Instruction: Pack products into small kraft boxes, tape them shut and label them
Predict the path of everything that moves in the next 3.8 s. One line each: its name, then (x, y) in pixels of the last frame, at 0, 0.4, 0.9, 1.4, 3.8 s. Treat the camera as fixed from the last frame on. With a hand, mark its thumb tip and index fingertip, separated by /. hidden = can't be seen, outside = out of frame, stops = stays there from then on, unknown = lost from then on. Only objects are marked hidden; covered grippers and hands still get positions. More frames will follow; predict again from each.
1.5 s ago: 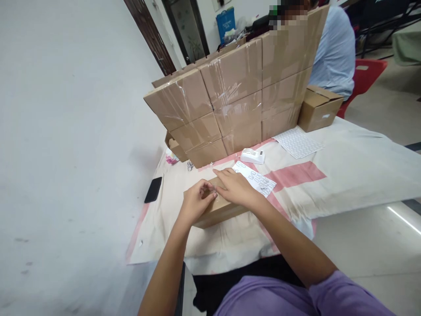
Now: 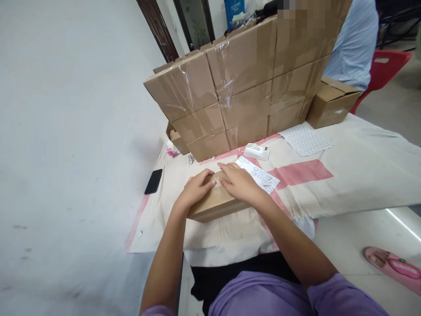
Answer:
small kraft box: (216, 197) (214, 198) (217, 197) (206, 195) (196, 195)
white label sheet with dark markings: (259, 175) (259, 175) (259, 175) (242, 181) (256, 177)
left hand: (215, 180)/(216, 177) (216, 184)/(216, 176) (213, 182)/(215, 178) (190, 182)/(194, 184) (177, 188)/(180, 188)
right hand: (222, 178)/(218, 164) (222, 177)/(217, 164) (226, 179)/(221, 169) (254, 183)/(258, 171) (282, 183)/(272, 178)

